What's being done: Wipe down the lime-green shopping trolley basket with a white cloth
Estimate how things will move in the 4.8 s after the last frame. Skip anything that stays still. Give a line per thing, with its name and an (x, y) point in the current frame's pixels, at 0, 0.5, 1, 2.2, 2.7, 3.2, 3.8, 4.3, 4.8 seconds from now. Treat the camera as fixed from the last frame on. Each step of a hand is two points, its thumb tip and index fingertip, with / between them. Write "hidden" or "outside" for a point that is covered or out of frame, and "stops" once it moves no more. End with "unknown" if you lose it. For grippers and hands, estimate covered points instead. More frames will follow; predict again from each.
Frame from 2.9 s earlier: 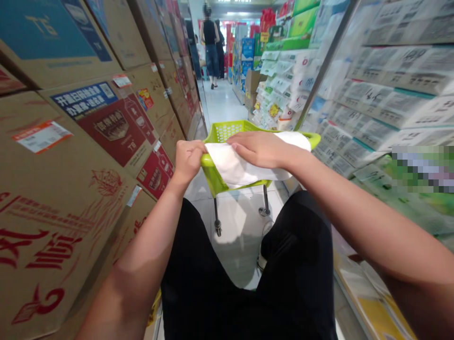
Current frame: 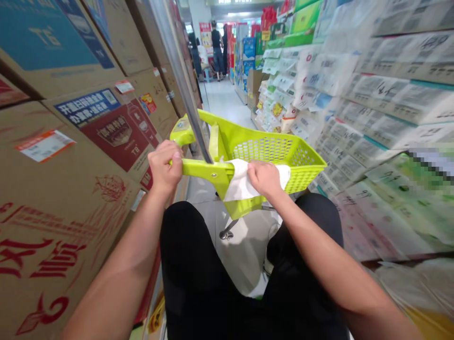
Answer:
lime-green shopping trolley: (252, 156) (251, 149) (242, 163) (252, 156) (244, 155) (239, 164) (243, 149) (242, 130) (234, 140)
white cloth: (248, 181) (245, 180) (282, 178) (233, 183) (261, 179) (290, 176) (276, 170) (234, 158) (258, 161)
left hand: (180, 152)/(182, 166) (177, 151)/(177, 163) (165, 150)/(171, 161) (179, 156)/(180, 168) (176, 155)/(180, 164) (172, 149)/(179, 160) (180, 136)/(184, 147) (189, 128)/(191, 141) (183, 131)/(189, 142)
right hand: (249, 166)/(250, 172) (246, 160)/(245, 168) (286, 159)/(286, 168) (233, 165)/(235, 173) (249, 160)/(250, 165) (291, 159)/(292, 166) (273, 154)/(277, 161) (233, 148)/(236, 152) (251, 148)/(258, 156)

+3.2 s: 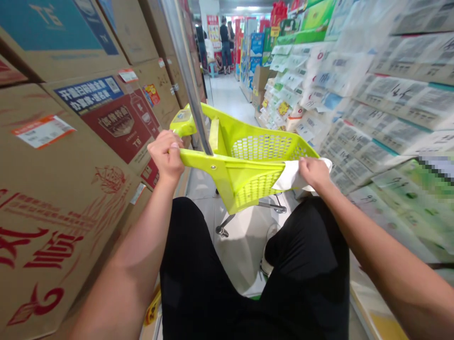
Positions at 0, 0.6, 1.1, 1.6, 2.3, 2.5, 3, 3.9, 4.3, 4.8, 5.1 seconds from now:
lime-green shopping trolley: (245, 162) (248, 146) (248, 127) (239, 137) (229, 147) (230, 139) (235, 149) (242, 139) (237, 151) (238, 140) (237, 149)
white cloth: (294, 177) (280, 170) (238, 156) (262, 160) (266, 166) (227, 164) (275, 166) (234, 164) (284, 168) (239, 165) (274, 168)
left hand: (176, 142)/(182, 155) (184, 130)/(187, 142) (194, 122)/(195, 136) (188, 124)/(193, 137) (168, 133)/(179, 138) (169, 133)/(180, 140) (163, 133)/(176, 139) (171, 134)/(182, 139) (166, 133)/(177, 140) (171, 132)/(182, 140) (170, 133)/(179, 139)
right hand: (297, 160)/(296, 167) (277, 154)/(281, 161) (237, 145)/(240, 150) (256, 146)/(262, 155) (264, 151)/(266, 159) (226, 151)/(230, 157) (272, 153)/(276, 161) (236, 151)/(237, 156) (284, 151)/(289, 163) (242, 154)/(246, 159) (275, 159)/(279, 163)

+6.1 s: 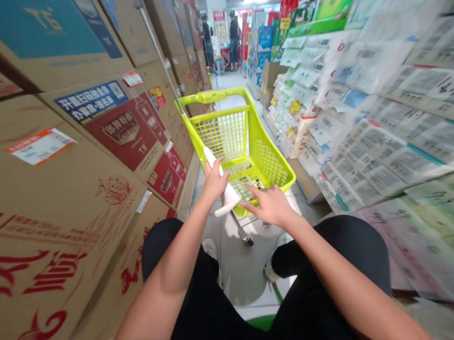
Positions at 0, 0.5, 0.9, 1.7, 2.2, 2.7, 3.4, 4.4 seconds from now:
white cloth: (226, 191) (212, 175) (218, 187) (280, 202) (278, 192) (286, 191) (269, 203) (266, 205)
left hand: (226, 172)/(225, 159) (210, 166)/(208, 158) (221, 170)/(219, 166) (249, 204)/(244, 193) (263, 210)/(260, 189) (272, 209)/(266, 196) (252, 210)/(251, 203) (250, 203)/(250, 196)
right hand: (243, 202)/(245, 187) (223, 204)/(219, 190) (226, 196)/(220, 197) (300, 163)/(298, 174) (302, 170)/(293, 165) (290, 177)/(286, 171) (270, 196)/(278, 198) (269, 189)/(276, 197)

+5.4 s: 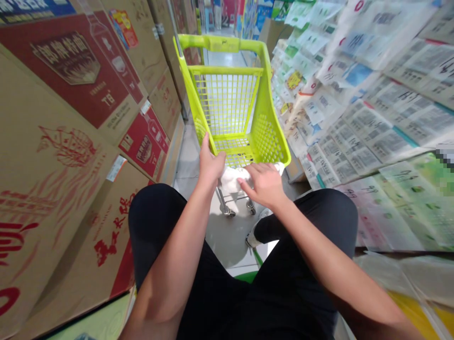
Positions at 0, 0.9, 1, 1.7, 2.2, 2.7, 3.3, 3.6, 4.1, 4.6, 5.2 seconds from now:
lime-green shopping trolley: (234, 123) (235, 124) (236, 126) (252, 118) (257, 121) (258, 122) (261, 120) (264, 117) (260, 111) (262, 120) (263, 122)
white cloth: (240, 178) (210, 185) (208, 183) (234, 179) (277, 159) (284, 147) (294, 142) (253, 162) (253, 162) (310, 130) (306, 136)
left hand: (226, 149)/(214, 127) (212, 147)/(205, 125) (207, 145)/(202, 126) (216, 168)/(214, 169) (241, 164)/(242, 156) (240, 177)/(231, 173) (241, 171)/(233, 170) (250, 169)/(246, 163) (248, 171)/(244, 148) (240, 178)/(240, 159) (245, 176)/(245, 154)
right hand: (239, 178)/(246, 174) (212, 186)/(219, 177) (217, 190)/(222, 177) (250, 168)/(250, 170) (295, 115)/(297, 107) (268, 145)/(272, 152) (297, 124)/(303, 125) (253, 153)/(252, 152) (265, 136)/(259, 137) (280, 132)/(289, 140) (279, 142)/(283, 146)

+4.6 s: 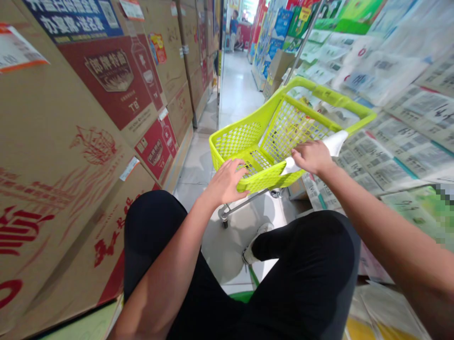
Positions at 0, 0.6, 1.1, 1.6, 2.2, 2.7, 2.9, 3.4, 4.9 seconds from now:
lime-green shopping trolley: (273, 140) (274, 142) (273, 143) (270, 144) (272, 144) (276, 143) (271, 144) (272, 144) (269, 149)
white cloth: (316, 153) (312, 159) (294, 171) (292, 168) (291, 171) (262, 178) (292, 172) (258, 179) (326, 166)
left hand: (247, 191)/(249, 173) (252, 190)/(254, 169) (250, 190)/(249, 181) (246, 190)/(240, 186) (238, 189)/(234, 185) (237, 185)/(232, 182) (234, 188)/(227, 184) (232, 184)/(228, 183) (225, 185)/(224, 184)
right hand: (288, 152)/(295, 160) (287, 162)/(289, 165) (290, 166)/(293, 166) (281, 169)/(289, 169) (277, 170)/(290, 169) (243, 179)/(254, 176) (279, 169)/(289, 169) (234, 178)/(246, 175) (303, 166)/(316, 166)

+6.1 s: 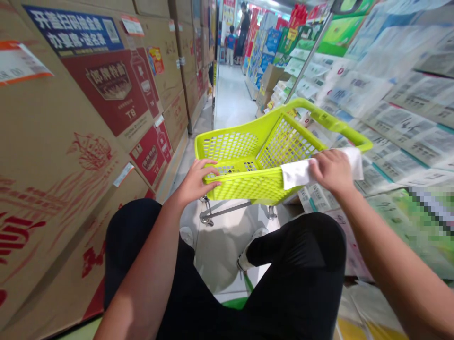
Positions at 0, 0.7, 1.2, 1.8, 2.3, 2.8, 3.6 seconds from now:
lime-green shopping trolley: (262, 156) (258, 145) (256, 139) (239, 122) (241, 120) (260, 135) (254, 145)
white cloth: (316, 170) (275, 170) (270, 170) (294, 145) (290, 135) (306, 145) (307, 156)
left hand: (220, 182)/(217, 177) (208, 167)/(205, 144) (239, 164)/(236, 151) (243, 146)/(242, 138) (272, 155)/(261, 135) (282, 166)/(281, 146) (243, 166)/(241, 169)
right hand: (310, 162)/(311, 163) (278, 169)/(280, 154) (308, 159)/(300, 164) (334, 88)/(328, 95) unknown

